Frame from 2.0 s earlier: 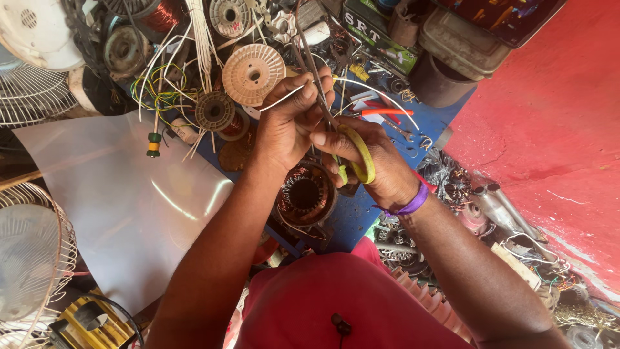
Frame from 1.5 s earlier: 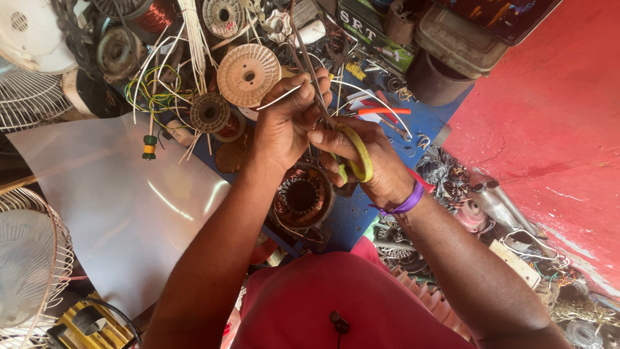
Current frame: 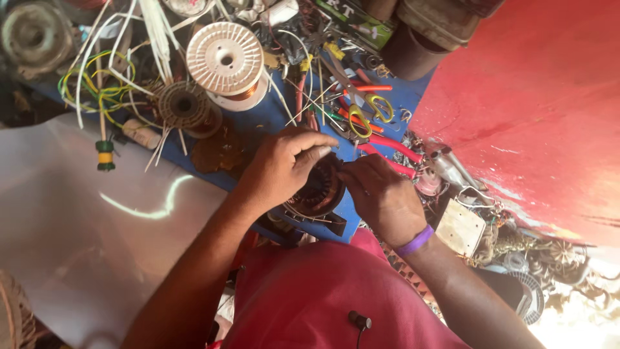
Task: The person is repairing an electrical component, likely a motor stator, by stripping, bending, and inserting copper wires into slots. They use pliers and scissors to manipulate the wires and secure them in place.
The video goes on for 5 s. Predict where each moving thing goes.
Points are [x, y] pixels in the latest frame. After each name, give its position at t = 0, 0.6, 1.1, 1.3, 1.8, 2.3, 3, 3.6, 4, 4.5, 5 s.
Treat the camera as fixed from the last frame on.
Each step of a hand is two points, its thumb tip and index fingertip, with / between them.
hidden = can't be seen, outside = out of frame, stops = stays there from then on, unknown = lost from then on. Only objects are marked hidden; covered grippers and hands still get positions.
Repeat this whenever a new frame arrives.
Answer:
thin white insulation sleeve: hidden hidden [397, 152] [395, 147] [394, 134] [390, 133] [389, 133] stops
left hand: [326, 150]/[332, 142] [340, 167]/[346, 157] [348, 173]/[351, 167] [351, 163]/[353, 159] [355, 155]/[355, 158] [354, 156]/[354, 158] [356, 156]/[356, 154] [356, 153]/[356, 149] [355, 152]/[356, 152] [355, 152]/[357, 152] [359, 155]/[359, 150]
right hand: [344, 181]/[346, 169] [393, 139]/[403, 139] [381, 162]/[430, 122] [379, 156]/[433, 118] [379, 140]/[430, 103] [375, 141]/[413, 107] [369, 144]/[409, 117] [367, 140]/[419, 100] [369, 137]/[420, 99] [367, 136]/[412, 101] [368, 141]/[411, 105]

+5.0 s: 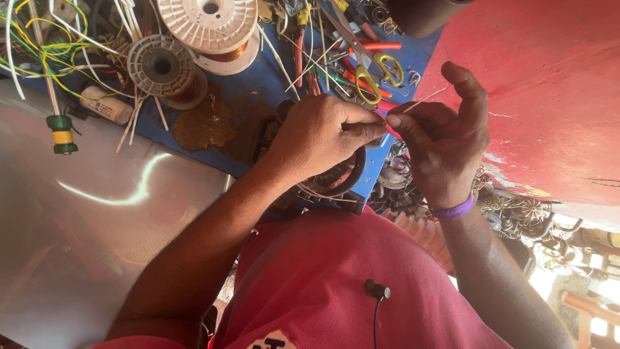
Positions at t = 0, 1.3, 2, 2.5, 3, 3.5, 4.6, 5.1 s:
yellow-handled scissors: [360, 54] [360, 54] [360, 54] [360, 54] [360, 54] [360, 54] [403, 45] [416, 74]
thin white insulation sleeve: [418, 102] [402, 137] [393, 140] [386, 143] [382, 148] hidden hidden hidden
thin white insulation sleeve: hidden hidden hidden hidden hidden hidden [321, 40] outside
left hand: [383, 132]/[381, 126] [361, 152]/[358, 141] [363, 156]/[356, 147] [366, 150]/[357, 140] [364, 150]/[357, 139] [367, 153]/[361, 142] [301, 71]/[292, 67] [340, 14]/[339, 21]
right hand: [391, 116]/[447, 75] [384, 142]/[440, 93] [377, 149]/[416, 107] [375, 151]/[406, 122] [374, 151]/[403, 130] [462, 89]/[505, 74] [403, 90]/[398, 56] [418, 89]/[393, 104]

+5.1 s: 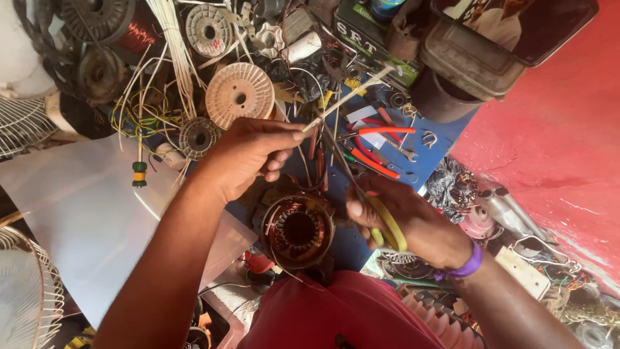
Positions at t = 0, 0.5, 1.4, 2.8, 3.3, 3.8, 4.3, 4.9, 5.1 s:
yellow-handled scissors: [356, 189] [335, 183] [367, 133] [359, 131] stops
thin white insulation sleeve: [344, 99] [302, 143] [302, 151] [376, 211] [376, 211] [375, 211] hidden hidden hidden
left hand: [296, 137]/[305, 136] [301, 168]/[297, 119] [307, 159]/[307, 147] [335, 222]/[340, 212] [335, 222]/[340, 212] [336, 222]/[341, 210] [309, 199]/[333, 180] [305, 191]/[323, 177] [305, 191]/[323, 178]
right hand: [352, 205]/[349, 208] [331, 214]/[327, 190] [362, 167]/[359, 145] [359, 217]/[407, 188] [361, 217]/[401, 191] [355, 216]/[395, 194] [329, 220]/[369, 188] [322, 222]/[354, 191] [320, 219]/[348, 189]

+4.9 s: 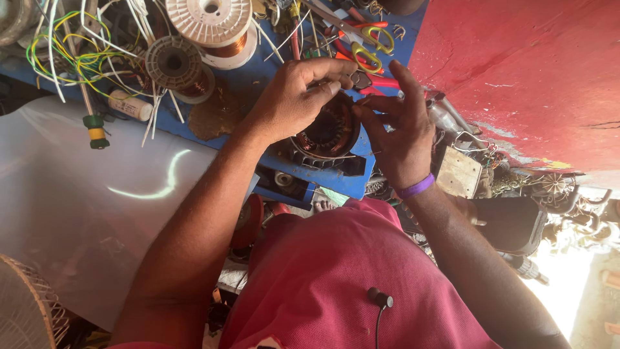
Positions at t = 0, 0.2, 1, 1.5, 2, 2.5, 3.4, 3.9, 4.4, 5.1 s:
yellow-handled scissors: [356, 35] [356, 35] [356, 35] [356, 35] [356, 35] [358, 33] [412, 68] [410, 82] [406, 83] [429, 63]
left hand: [336, 85]/[353, 65] [336, 85]/[354, 67] [352, 157]/[352, 146] [348, 149]/[355, 141] [371, 160]/[366, 141] [322, 70]/[316, 72] [327, 45]/[326, 44] [318, 53]/[318, 54] [305, 10]/outside outside
right hand: [358, 115]/[395, 67] [353, 115]/[386, 68] [380, 142]/[373, 137] [366, 155]/[362, 153] [400, 74]/[403, 62] [367, 62]/[374, 32] [414, 78]/[411, 97] [414, 91]/[399, 104] [406, 93]/[393, 100] [442, 73]/[415, 96]

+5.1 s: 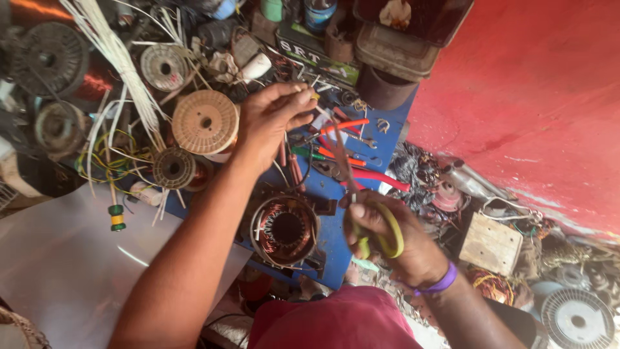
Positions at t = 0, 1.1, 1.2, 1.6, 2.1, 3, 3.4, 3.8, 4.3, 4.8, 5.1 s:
yellow-handled scissors: [353, 194] [308, 156] [309, 156] [321, 162] [353, 168] [296, 165] [325, 101] [321, 92] [195, 222] [142, 220] [153, 212]
thin white insulation sleeve: [325, 114] [318, 125] [318, 125] [318, 116] [303, 136] stops
left hand: [305, 99]/[306, 94] [284, 131]/[292, 124] [283, 130]/[289, 124] [289, 126]/[295, 120] [268, 152]/[266, 145] [267, 221]/[261, 217] [206, 214]/[202, 215] [195, 211]/[192, 213] [124, 214]/[125, 209] [124, 213]/[130, 207] [129, 210]/[136, 205]
right hand: [359, 207]/[348, 218] [312, 162]/[299, 177] [311, 166]/[305, 180] [323, 179]/[311, 174] [347, 187]/[354, 168] [286, 203]/[284, 173] [318, 126]/[326, 111] [319, 111]/[327, 96] [185, 241]/[211, 236] [128, 239]/[158, 236] [149, 233]/[172, 226]

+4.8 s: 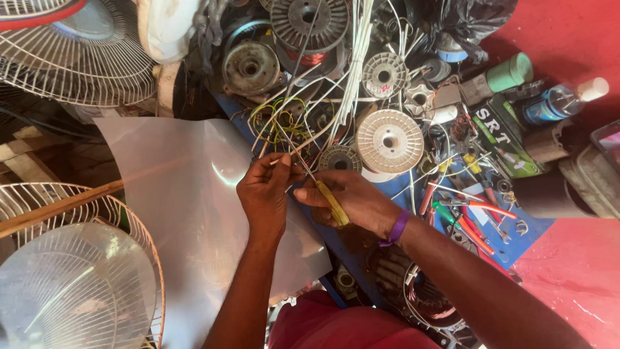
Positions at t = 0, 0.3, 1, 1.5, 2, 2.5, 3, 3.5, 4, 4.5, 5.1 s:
yellow-handled scissors: [315, 182] [316, 178] [384, 137] [389, 148] stops
short cream sleeve piece: [281, 159] [281, 158] [395, 198] outside outside outside outside outside [441, 344] [432, 339] [428, 330]
left hand: [285, 159]/[287, 154] [284, 157]/[288, 155] [388, 210]/[395, 196] outside outside/[456, 334] outside/[450, 341] outside/[444, 340] [435, 348]/[444, 340] [433, 345]/[457, 318] [422, 345]/[459, 320] [413, 328]/[433, 319]
right hand: [299, 193]/[309, 202] [306, 196]/[316, 197] [395, 165]/[405, 131] outside/[452, 345] outside outside/[479, 346] outside/[469, 346] outside outside/[447, 345] [422, 339]/[429, 333] [440, 348]/[442, 342]

